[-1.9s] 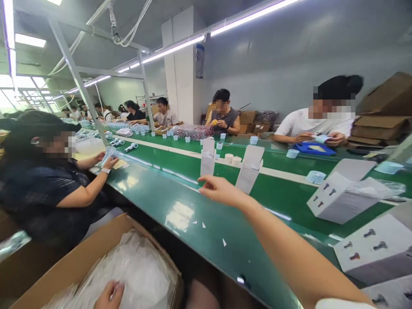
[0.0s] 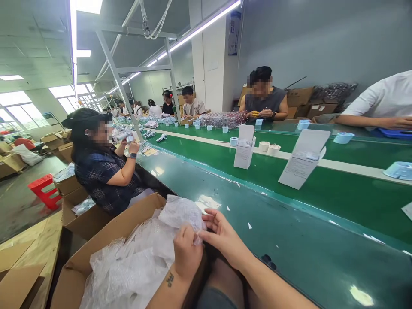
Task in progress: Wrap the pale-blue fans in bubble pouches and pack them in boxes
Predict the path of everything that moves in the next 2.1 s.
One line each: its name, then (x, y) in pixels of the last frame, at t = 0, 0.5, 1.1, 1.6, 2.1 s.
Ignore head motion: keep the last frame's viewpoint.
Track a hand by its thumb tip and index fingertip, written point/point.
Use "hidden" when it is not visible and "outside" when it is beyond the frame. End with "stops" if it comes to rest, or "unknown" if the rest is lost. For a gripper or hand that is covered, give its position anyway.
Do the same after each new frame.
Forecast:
clear bubble pouch: (183, 216) (198, 239) (174, 228) hidden hidden
left hand: (192, 232)/(195, 244) (206, 251)/(195, 249) (171, 221)/(169, 224) (169, 238)/(171, 236) (160, 223)/(159, 226)
right hand: (199, 237)/(205, 213) (195, 220)/(198, 222) (179, 225)/(181, 228) (170, 169)/(171, 165) (171, 170)/(173, 169)

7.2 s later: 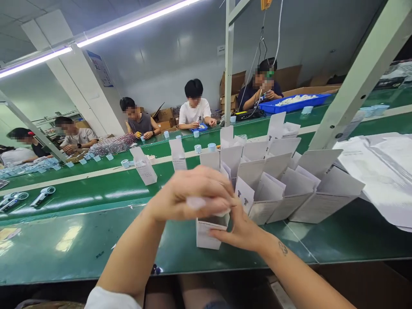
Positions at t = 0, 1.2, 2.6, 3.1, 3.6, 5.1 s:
clear bubble pouch: (205, 205) (202, 221) hidden hidden hidden hidden
white product box: (212, 231) (207, 230) (113, 179) (120, 181) stops
left hand: (228, 207)/(230, 210) (197, 238)/(194, 211) (115, 183)/(114, 180) (56, 269)/(64, 265) outside outside
right hand: (211, 230)/(218, 204) (202, 237)/(205, 205) unknown

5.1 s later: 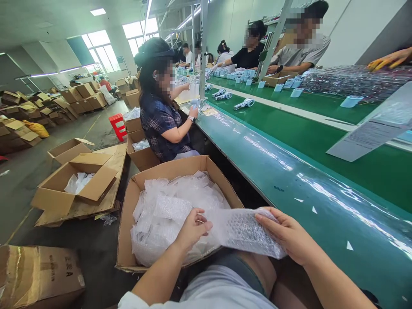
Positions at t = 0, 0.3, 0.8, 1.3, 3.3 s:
clear bubble pouch: (245, 231) (237, 228) (248, 242) (281, 222) (410, 285)
left hand: (215, 224)/(204, 213) (219, 211)/(211, 210) (236, 210)/(237, 206) (273, 227)/(257, 194) (339, 243)/(323, 218)
right hand: (254, 214)/(252, 216) (250, 222)/(249, 219) (267, 226)/(253, 212) (327, 203)/(308, 213) outside

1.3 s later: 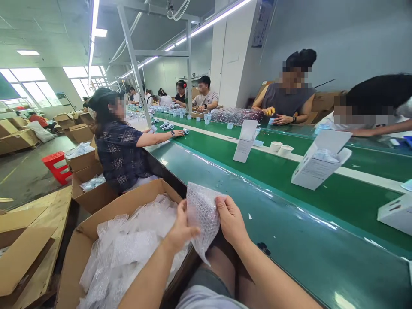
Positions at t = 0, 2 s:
clear bubble pouch: (203, 219) (257, 230)
left hand: (196, 225)/(190, 203) (232, 220)/(227, 206)
right hand: (218, 196)/(217, 206) (272, 223)/(261, 214)

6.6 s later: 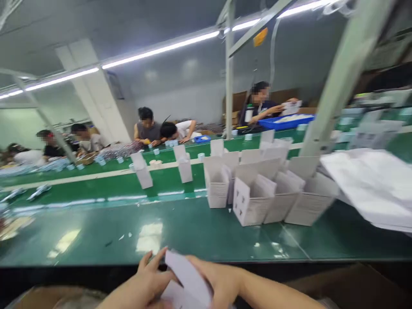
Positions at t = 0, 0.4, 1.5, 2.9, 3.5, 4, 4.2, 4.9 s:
white product box: (185, 283) (196, 285) (189, 286) (203, 290) (206, 288) (197, 264) (203, 235) (197, 188)
left hand: (180, 308)/(183, 290) (168, 249)/(172, 217) (162, 262)/(173, 232) (203, 280)/(196, 254) (197, 274)/(194, 243) (188, 237)/(209, 249) (195, 229)/(202, 220) (202, 201)/(184, 181)
right hand: outside/(174, 259) (208, 290)/(172, 242) outside/(180, 258) outside/(185, 252) outside/(190, 247) outside (234, 272)/(221, 281) unknown

